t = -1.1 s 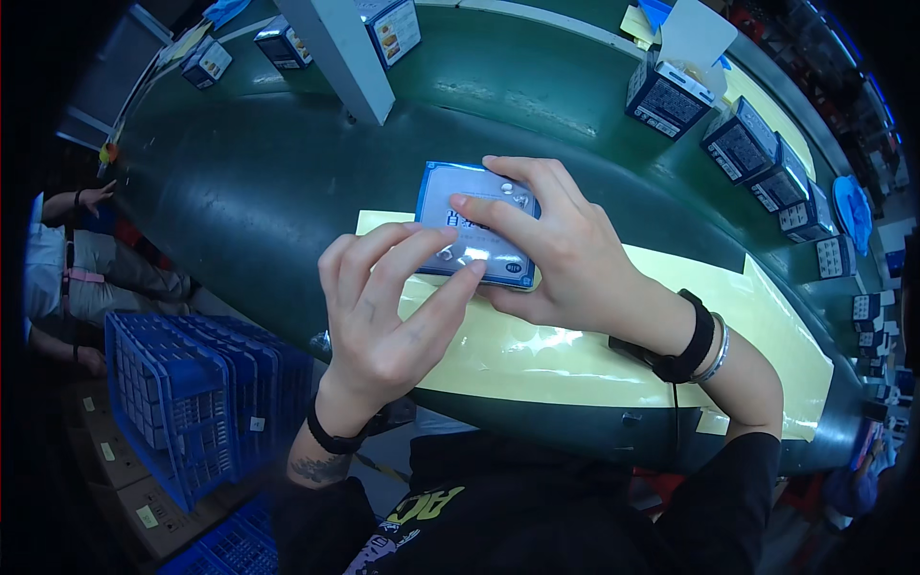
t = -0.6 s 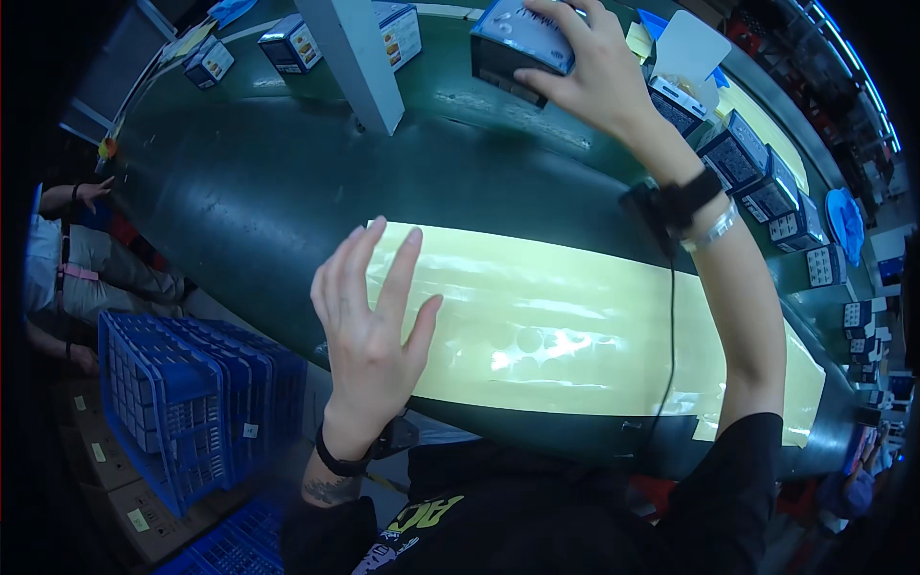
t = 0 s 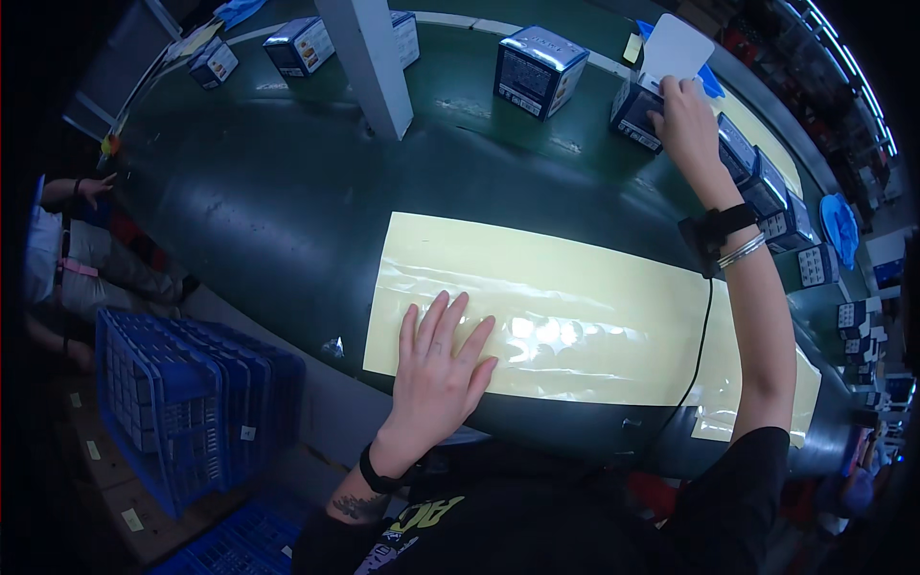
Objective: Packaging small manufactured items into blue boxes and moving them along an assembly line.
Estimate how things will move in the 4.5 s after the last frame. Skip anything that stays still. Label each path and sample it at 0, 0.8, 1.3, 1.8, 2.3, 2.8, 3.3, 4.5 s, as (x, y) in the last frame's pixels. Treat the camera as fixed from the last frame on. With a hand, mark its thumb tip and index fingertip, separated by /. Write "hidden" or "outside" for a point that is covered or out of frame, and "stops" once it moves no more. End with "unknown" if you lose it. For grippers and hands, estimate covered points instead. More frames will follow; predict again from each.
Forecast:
blue product box: (647, 108) (559, 368) (579, 334) (582, 261) (587, 317) (568, 304) (575, 296) (565, 281)
left hand: (489, 363)/(488, 323) (531, 402)/(482, 298) (552, 334)/(522, 261) (567, 277)/(531, 215) (561, 295)/(561, 261) (543, 347)/(553, 293) (552, 352)/(569, 315) (469, 407)/(470, 373)
right hand: (657, 111)/(664, 94) (546, 455)/(531, 442) (609, 352)/(597, 279) (560, 282)/(565, 182) (595, 386)/(610, 338) (604, 324)/(584, 284) (591, 340)/(582, 293) (563, 389)/(543, 357)

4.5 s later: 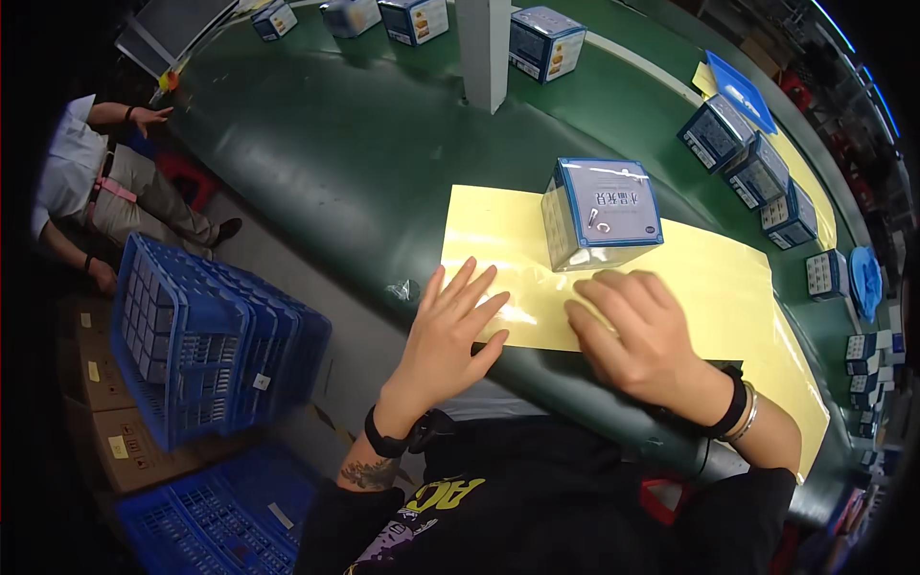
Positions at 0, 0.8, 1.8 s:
blue product box: (601, 213) (601, 213) (623, 234)
left hand: (502, 332)/(508, 300) (516, 347)/(527, 333) (631, 334)/(639, 321)
right hand: (591, 323)/(576, 281) (542, 355)/(546, 327) (655, 294)/(659, 241)

